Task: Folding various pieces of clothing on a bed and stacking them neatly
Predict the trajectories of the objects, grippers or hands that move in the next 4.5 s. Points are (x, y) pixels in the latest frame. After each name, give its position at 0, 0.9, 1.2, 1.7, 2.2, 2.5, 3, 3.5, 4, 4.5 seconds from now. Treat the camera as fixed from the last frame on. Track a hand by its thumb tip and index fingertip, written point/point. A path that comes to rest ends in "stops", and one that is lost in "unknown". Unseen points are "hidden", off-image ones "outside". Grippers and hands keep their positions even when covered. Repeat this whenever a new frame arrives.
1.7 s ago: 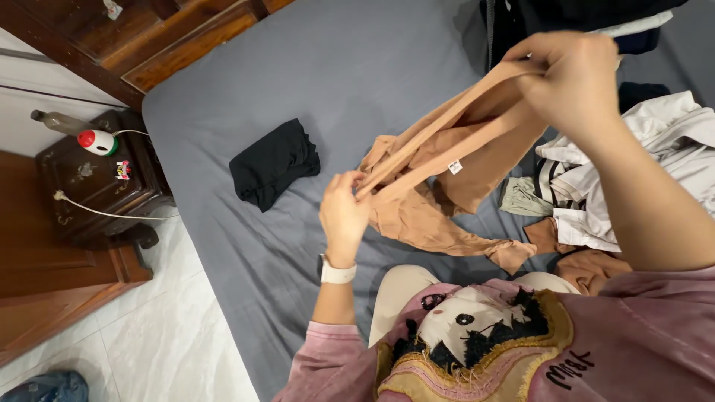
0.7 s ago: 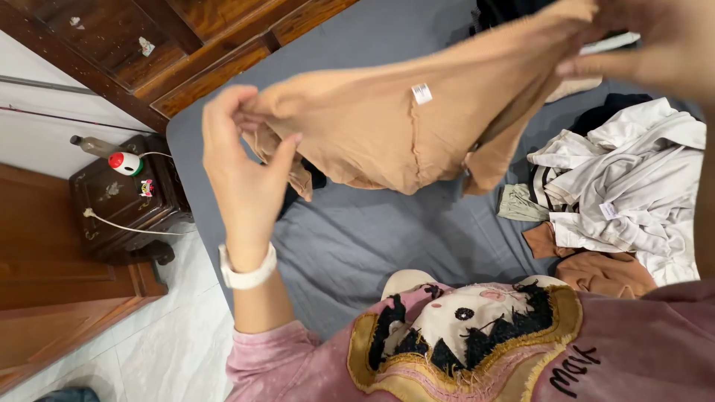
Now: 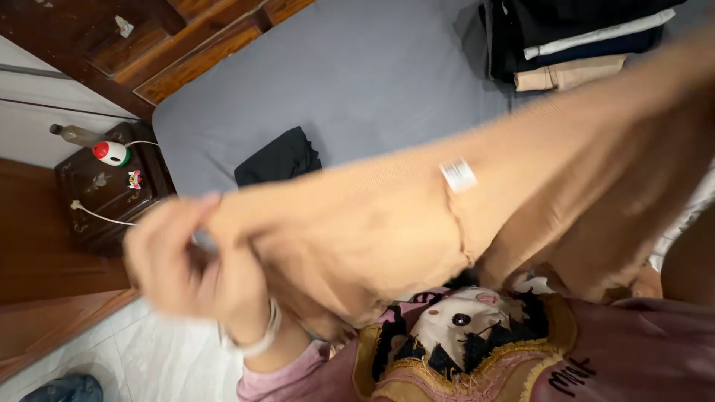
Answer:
tan long-sleeve shirt: (436, 223) (400, 168) (398, 162) (395, 163) (391, 172) (391, 174) (411, 170) (412, 169) (394, 172) (394, 174)
left hand: (215, 202)/(211, 198) (337, 109)/(325, 91) (378, 123)/(357, 106) (388, 120)/(373, 103) (441, 167)/(425, 150) (478, 198)/(465, 178) (537, 205)/(490, 183) (507, 192)/(501, 167) (366, 224)/(358, 216) (335, 261)/(327, 270)
right hand: (607, 15)/(646, 53) (424, 74)/(420, 62) (402, 110)/(405, 84) (399, 113)/(401, 92) (490, 187)/(490, 177) (481, 212)/(488, 204) (529, 177)/(527, 174) (508, 160)/(505, 165) (425, 215)/(433, 198) (410, 222)/(407, 212)

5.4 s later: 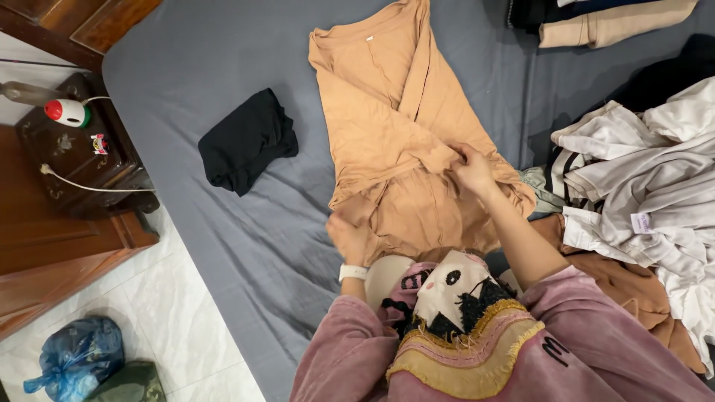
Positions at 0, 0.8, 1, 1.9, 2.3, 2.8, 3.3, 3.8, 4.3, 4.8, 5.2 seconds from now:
tan long-sleeve shirt: (404, 140) (410, 146) (409, 147) (410, 137) (409, 137) (408, 141) (405, 134) (395, 106) (389, 97) stops
left hand: (368, 215)/(340, 212) (378, 251)/(371, 256) (365, 248)/(358, 246) (427, 250)/(427, 250) (407, 240)/(393, 243) (405, 241)/(383, 220) (408, 244)/(394, 228) (363, 153)/(367, 154) (413, 181)/(390, 154) (391, 168)/(372, 147) (393, 196)/(398, 172)
right hand: (448, 162)/(448, 142) (497, 219)/(533, 205) (505, 221)/(516, 219) (475, 243)/(492, 240) (473, 248)/(488, 237) (474, 236)/(478, 222) (465, 230)/(484, 221) (446, 127)/(445, 133) (413, 152)/(412, 122) (424, 158)/(430, 123) (439, 168)/(424, 151)

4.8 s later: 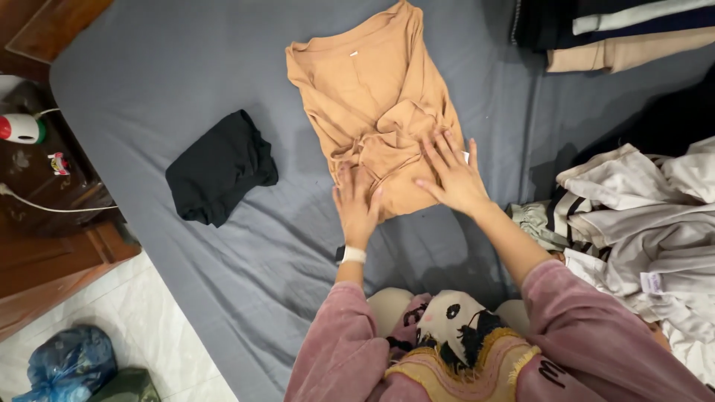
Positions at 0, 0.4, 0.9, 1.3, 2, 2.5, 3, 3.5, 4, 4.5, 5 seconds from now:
tan long-sleeve shirt: (378, 112) (379, 110) (393, 144) (382, 119) (381, 102) (380, 102) (376, 102) (382, 120) (220, 169) (209, 172) (219, 172)
left hand: (381, 190)/(361, 166) (384, 218)/(390, 193) (381, 245)/(391, 217) (357, 170)/(349, 149) (349, 98)/(328, 78) (355, 105)/(336, 84) (347, 106)/(319, 92) (347, 125)/(325, 121) (174, 178)/(148, 182) (220, 162)/(195, 158) (235, 164)/(204, 161)
right hand: (418, 182)/(425, 141) (434, 190)/(418, 172) (453, 226)/(434, 208) (436, 133)/(432, 122) (398, 85)/(410, 51) (401, 93)/(414, 59) (403, 95)/(414, 61) (411, 99)/(419, 66) (255, 140)/(253, 111) (249, 184)/(225, 158) (260, 190)/(234, 162)

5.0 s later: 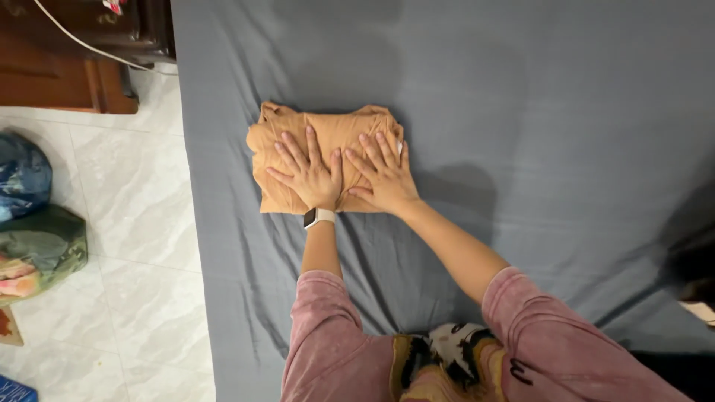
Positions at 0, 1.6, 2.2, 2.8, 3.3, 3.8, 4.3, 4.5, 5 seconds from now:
tan long-sleeve shirt: (327, 160) (342, 166) stops
left hand: (339, 151)/(310, 127) (383, 211)/(388, 173) (586, 387)/(607, 359) outside outside outside outside outside outside
right hand: (350, 193)/(344, 153) (548, 325)/(608, 294) outside outside outside outside outside outside outside

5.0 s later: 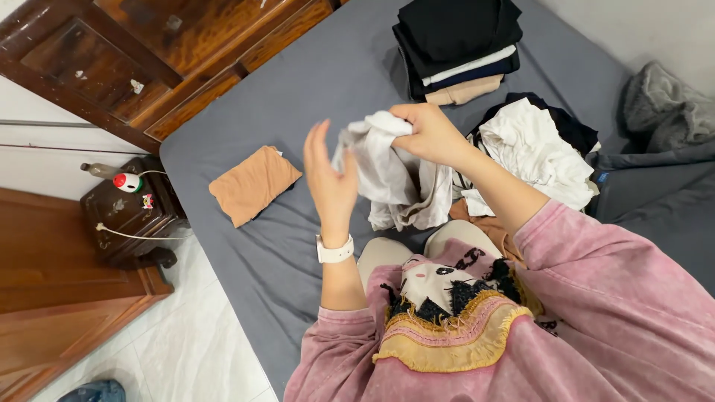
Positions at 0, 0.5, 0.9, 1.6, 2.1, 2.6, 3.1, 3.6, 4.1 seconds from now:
white long-sleeve shirt with beige trim: (397, 173) (388, 193) (354, 182) (356, 164) (384, 173) (355, 154) (354, 155) (357, 163) (360, 165)
left hand: (356, 157)/(331, 126) (373, 146)/(369, 138) (285, 138)/(286, 142) (192, 164)/(203, 178) (184, 223)/(191, 227) (272, 149)/(268, 164) (279, 135)/(285, 139) (355, 174)/(343, 156) (371, 192)/(353, 169)
right hand: (392, 141)/(387, 132) (383, 187)/(383, 163) (429, 177)/(424, 169) (488, 43)/(475, 39) (519, 66)/(528, 63) (400, 59)/(408, 65) (373, 81)/(373, 77) (377, 157)/(374, 132) (381, 159)/(375, 136)

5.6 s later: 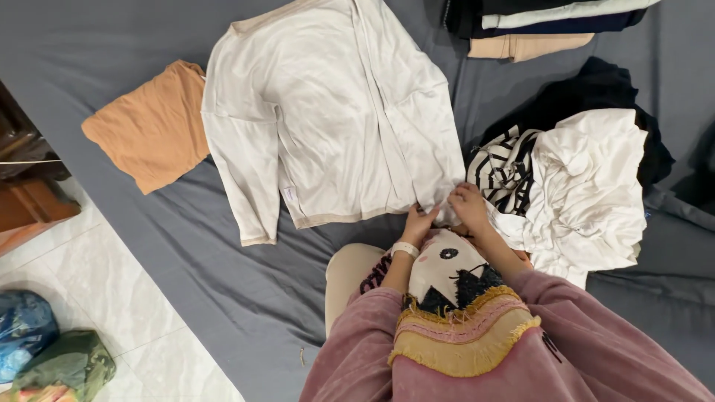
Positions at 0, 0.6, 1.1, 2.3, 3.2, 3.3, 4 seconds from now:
white long-sleeve shirt with beige trim: (333, 117) (329, 118) (333, 124) (341, 109) (360, 106) (362, 107) (351, 108)
left hand: (446, 205)/(425, 202) (375, 194)/(364, 192) (304, 220)/(294, 217) (272, 133)/(251, 137) (348, 83)/(338, 68) (363, 97)/(349, 78) (337, 154)/(330, 141)
right hand: (448, 196)/(451, 195) (401, 200)/(403, 196) (388, 211)/(384, 184) (327, 186)/(324, 184) (391, 194)/(389, 189) (394, 196)/(395, 190) (409, 162)/(420, 151)

